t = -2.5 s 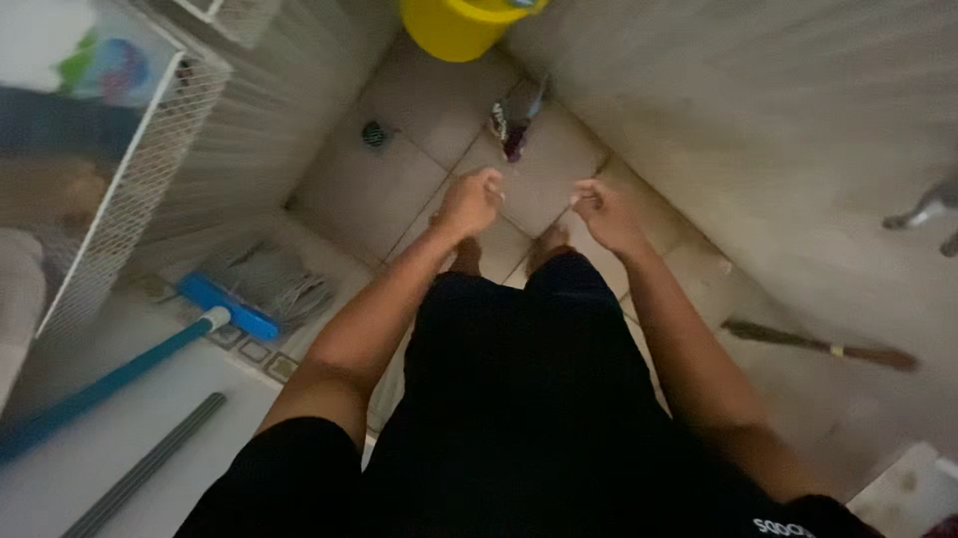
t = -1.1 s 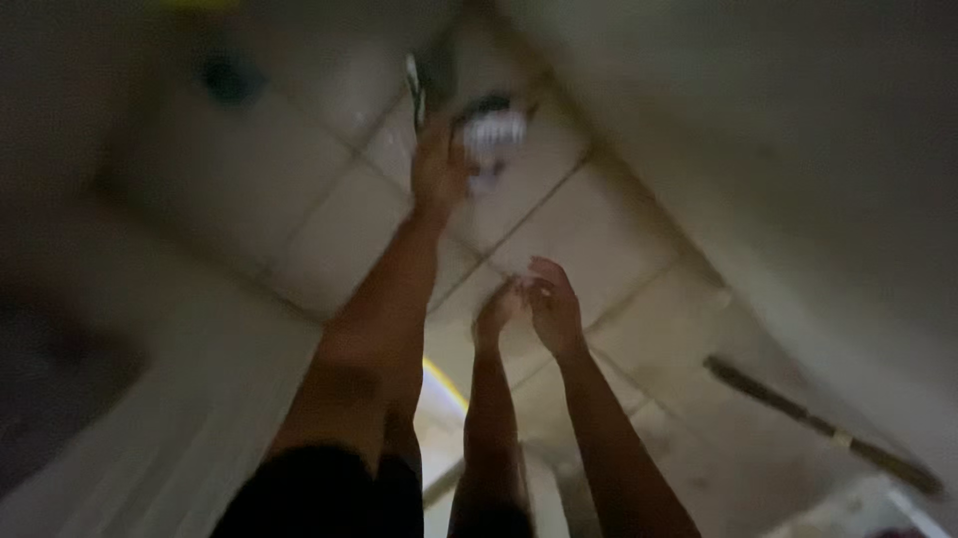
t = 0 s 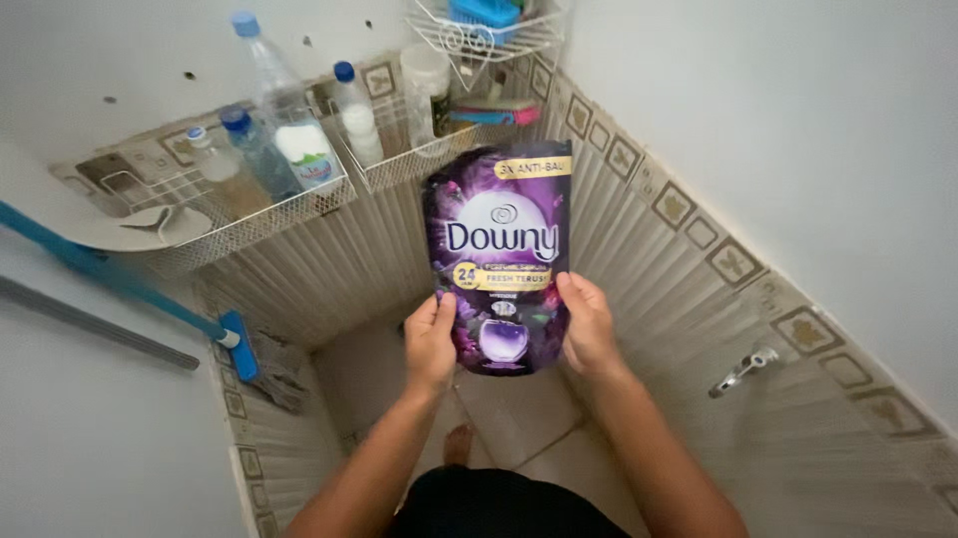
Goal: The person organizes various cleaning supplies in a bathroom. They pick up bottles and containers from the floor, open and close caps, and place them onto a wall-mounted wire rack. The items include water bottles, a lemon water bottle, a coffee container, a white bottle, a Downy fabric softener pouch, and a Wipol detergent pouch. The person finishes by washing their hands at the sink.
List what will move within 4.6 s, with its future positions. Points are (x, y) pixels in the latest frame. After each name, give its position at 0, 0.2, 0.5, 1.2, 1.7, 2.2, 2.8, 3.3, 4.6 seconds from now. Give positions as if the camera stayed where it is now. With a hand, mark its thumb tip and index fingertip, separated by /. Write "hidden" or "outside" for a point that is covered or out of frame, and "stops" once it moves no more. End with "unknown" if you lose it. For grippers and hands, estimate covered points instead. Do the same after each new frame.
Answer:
purple Downy pouch: (500, 257) (452, 212) (380, 136) (337, 72) (375, 32) outside outside outside outside
left hand: (447, 295)/(468, 298) (406, 262)/(427, 265) (344, 186)/(364, 190) (304, 126)/(322, 125) (379, 116)/(360, 71) (349, 90)/(337, 57) outside outside outside
right hand: (563, 273)/(539, 274) (520, 225)/(497, 228) (448, 150)/(439, 169) (397, 89)/(388, 103) (410, 95)/(399, 101) (345, 115)/(341, 42) outside outside outside

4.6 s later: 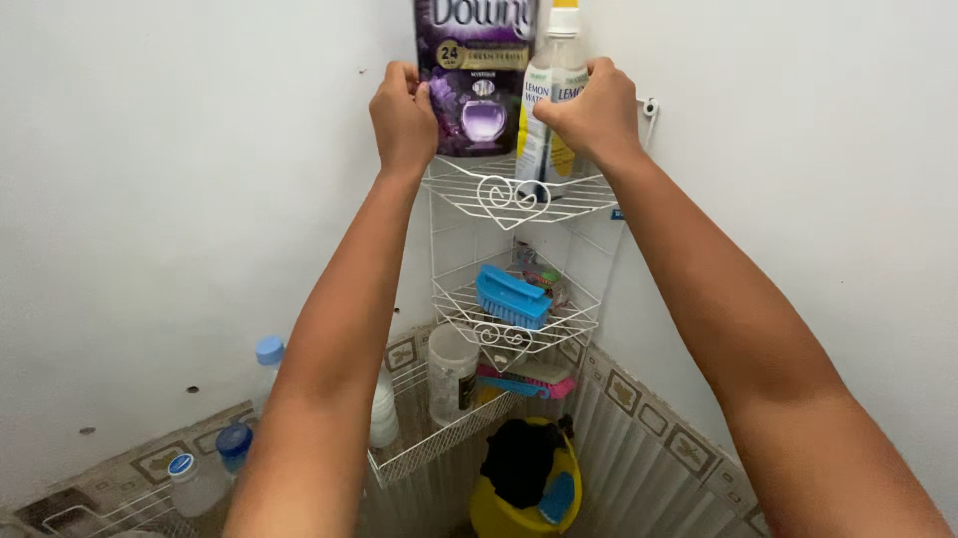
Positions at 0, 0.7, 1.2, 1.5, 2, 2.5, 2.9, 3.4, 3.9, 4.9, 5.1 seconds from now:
purple Downy pouch: (474, 63) (494, 90) (507, 94) (507, 97) (512, 154) stops
lemon water bottle with white cap: (552, 112) (575, 112) (581, 116) (582, 118) (598, 166) hidden hidden hidden hidden hidden hidden
left hand: (425, 81)/(423, 78) (445, 126)/(447, 111) (458, 139)/(460, 125) (462, 144)/(458, 125) (479, 179)/(459, 147) (509, 492)/(494, 472) outside outside outside outside outside
right hand: (543, 109)/(584, 75) (565, 103)/(605, 71) (570, 100)/(617, 62) (575, 110)/(633, 61) (581, 165)/(646, 121) (499, 468)/(510, 473) outside outside outside (468, 517)/(497, 509) (470, 483)/(487, 479)

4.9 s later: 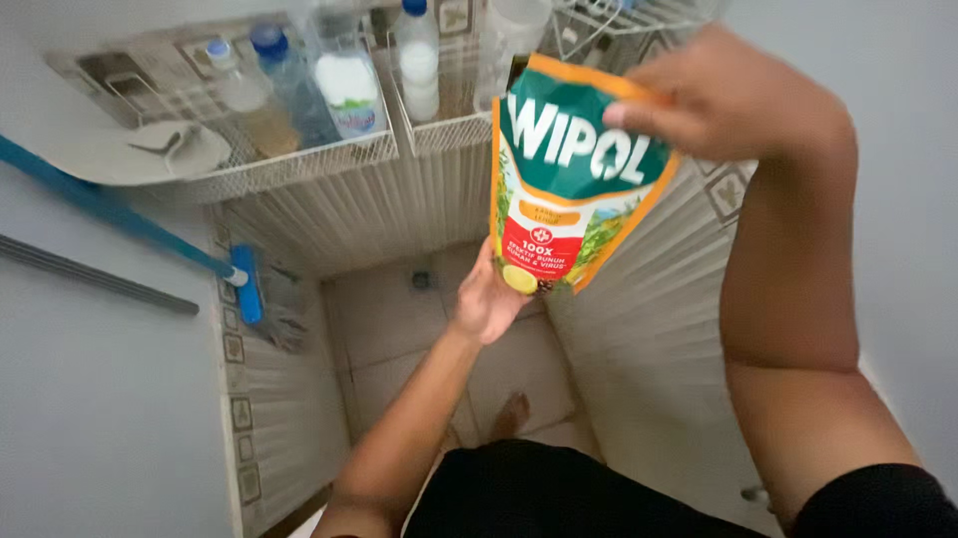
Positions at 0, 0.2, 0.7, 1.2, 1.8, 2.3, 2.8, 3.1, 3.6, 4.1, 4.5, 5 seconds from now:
green and orange Wipol pouch: (569, 176) (578, 165) (495, 188) (506, 166) (703, 170) (605, 144) (544, 147) (550, 97) outside hidden hidden hidden
left hand: (481, 260)/(512, 229) (521, 297)/(514, 243) (461, 304)/(469, 265) (451, 254)/(467, 225) (601, 277)/(609, 247) (594, 259)/(582, 197) (507, 212)/(520, 192) (491, 131)/(504, 115) outside unknown
right hand: (613, 127)/(650, 129) (647, 72)/(661, 80) (526, 97)/(546, 111) (566, 71)/(563, 85) (759, 87)/(741, 92) (721, 66)/(689, 66) (645, 76)/(618, 81) (665, 14)/(619, 29) unknown

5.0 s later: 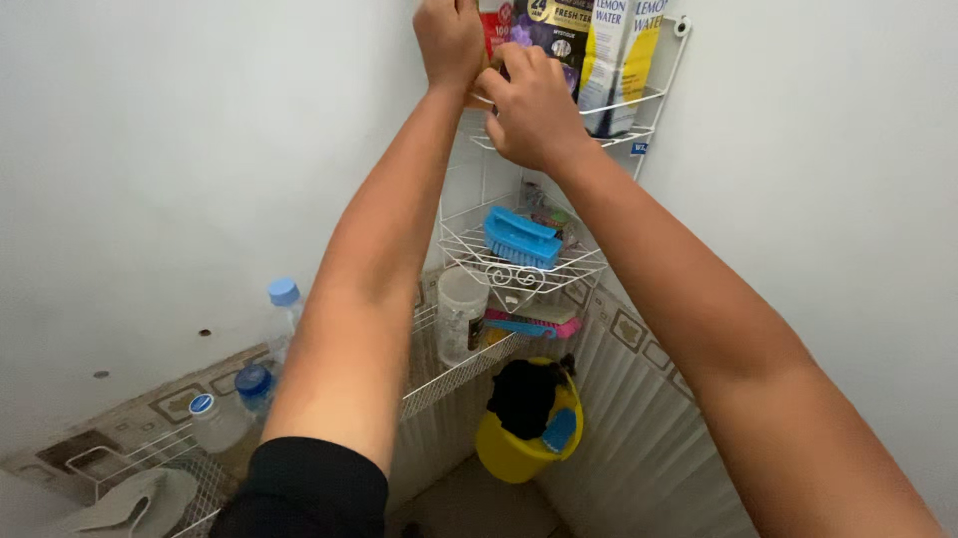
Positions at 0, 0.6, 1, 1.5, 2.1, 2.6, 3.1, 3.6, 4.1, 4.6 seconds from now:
green and orange Wipol pouch: (495, 30) (562, 153) hidden hidden hidden hidden hidden hidden hidden hidden
left hand: outside/(464, 2) (598, 268)/(591, 246) outside outside outside outside outside outside outside outside
right hand: (493, 116)/(485, 86) (601, 374)/(613, 356) outside outside outside outside outside outside outside outside

